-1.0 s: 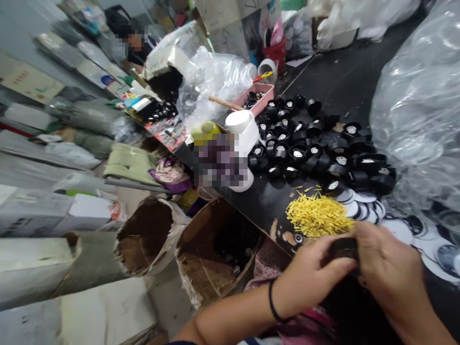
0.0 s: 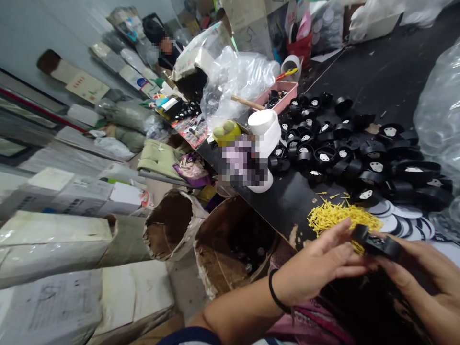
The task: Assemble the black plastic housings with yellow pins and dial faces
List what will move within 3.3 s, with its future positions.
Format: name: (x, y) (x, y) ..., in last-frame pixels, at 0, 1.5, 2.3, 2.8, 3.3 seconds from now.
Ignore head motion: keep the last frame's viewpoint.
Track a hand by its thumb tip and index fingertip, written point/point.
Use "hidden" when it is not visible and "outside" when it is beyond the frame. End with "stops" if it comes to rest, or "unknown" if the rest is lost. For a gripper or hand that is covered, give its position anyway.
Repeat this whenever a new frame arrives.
black round plastic housing: (377, 243) (398, 257) (354, 236) (386, 260) (373, 241)
black printed dial face: hidden (411, 264) (354, 235) (386, 258) (373, 239)
left hand: (361, 249)/(365, 224) (400, 263)/(402, 241) (356, 239)/(357, 226) (383, 256)/(387, 249) (375, 249)/(365, 220)
right hand: (379, 256)/(370, 236) (419, 261)/(419, 257) (386, 248)/(385, 248) (411, 268)/(410, 267) (411, 276)/(405, 271)

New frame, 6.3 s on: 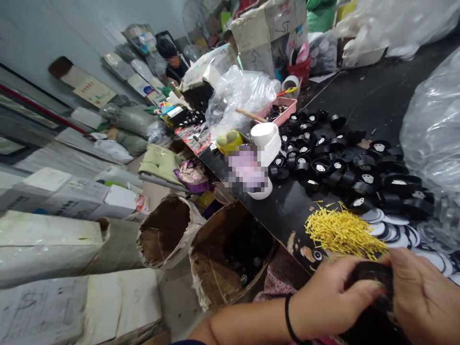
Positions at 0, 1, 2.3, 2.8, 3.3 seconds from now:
black round plastic housing: hidden hidden (339, 250) (378, 281) (366, 256)
left hand: (390, 287)/(388, 267) (314, 145)/(309, 141) (334, 241)/(330, 237) (358, 255)/(370, 264) (360, 250)/(374, 249)

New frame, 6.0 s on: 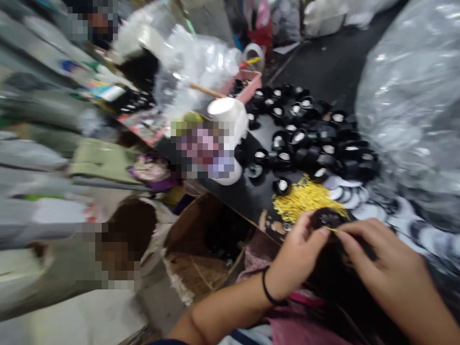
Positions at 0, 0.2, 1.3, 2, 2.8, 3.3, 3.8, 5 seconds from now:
black round plastic housing: (328, 223) (335, 226) (339, 230) (350, 231) (358, 246) hidden hidden hidden
black round plastic housing: (282, 186) (282, 186) (282, 186) (282, 186) (282, 186) (282, 186) (287, 187) (320, 221)
black printed dial face: (328, 221) (336, 226) hidden (351, 231) hidden hidden hidden hidden
small yellow pin: (331, 229) (339, 232) hidden (351, 231) hidden hidden hidden hidden
left hand: (332, 228)/(331, 214) (338, 232)/(338, 218) (341, 239)/(346, 218) (342, 227)/(353, 224) (367, 255)/(370, 227) (248, 246)/(247, 227) (295, 191)/(281, 172) (322, 214)/(327, 209)
right hand: (344, 238)/(340, 240) (349, 234)/(345, 241) (342, 242)/(341, 239) (400, 192)/(395, 187) (370, 220)/(367, 238) (334, 234)/(323, 233) (321, 243)/(314, 237) (328, 185)/(324, 176)

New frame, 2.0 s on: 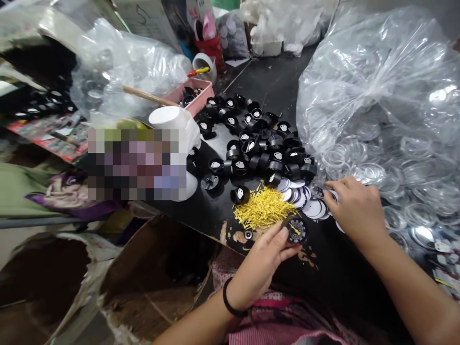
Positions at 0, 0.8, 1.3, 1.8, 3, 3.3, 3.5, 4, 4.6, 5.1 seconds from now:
black round plastic housing: (295, 230) (300, 242) hidden hidden hidden hidden hidden hidden hidden hidden
black round plastic housing: (240, 195) (240, 195) (240, 195) (243, 196) (271, 225) (275, 220) (281, 217) (300, 250) (305, 253) (280, 219)
black round plastic housing: (272, 179) (272, 179) (272, 179) (272, 179) (270, 186) (265, 185) stops
left hand: (288, 228)/(297, 223) (307, 249)/(309, 223) (205, 267)/(204, 246) (249, 199)/(235, 181) (268, 220)/(276, 213) (277, 213)/(285, 209) (280, 210)/(284, 206) (291, 235)/(302, 233) (296, 236)/(306, 235) (277, 215)/(283, 212)
right hand: (329, 188)/(328, 184) (306, 217)/(307, 233) (280, 237)/(275, 236) (273, 246)/(269, 241) (276, 189)/(274, 181) (281, 198)/(279, 190) (299, 207)/(293, 200) (332, 245)/(321, 229) (322, 229)/(318, 214) (339, 250)/(337, 231)

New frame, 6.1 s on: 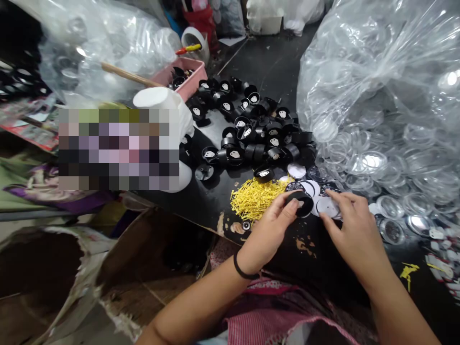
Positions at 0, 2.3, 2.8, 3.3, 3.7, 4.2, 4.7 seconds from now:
black round plastic housing: (299, 203) (276, 234) (268, 238) (278, 243) (273, 226) (281, 233) (285, 237)
black printed dial face: hidden (321, 211) (313, 219) (302, 230) (301, 233) (288, 237) (290, 240)
left hand: (296, 198)/(301, 191) (260, 225)/(275, 223) (260, 232)/(279, 225) (259, 240)/(279, 225) (262, 223)/(275, 214) (278, 233)/(285, 215) (281, 236)/(290, 221)

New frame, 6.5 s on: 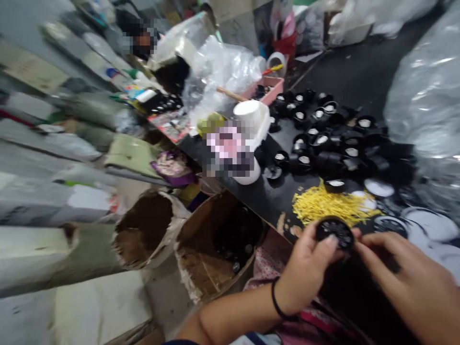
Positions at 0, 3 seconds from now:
black round plastic housing: (335, 235) (369, 258)
left hand: (336, 238)/(339, 225) (392, 271)/(387, 238)

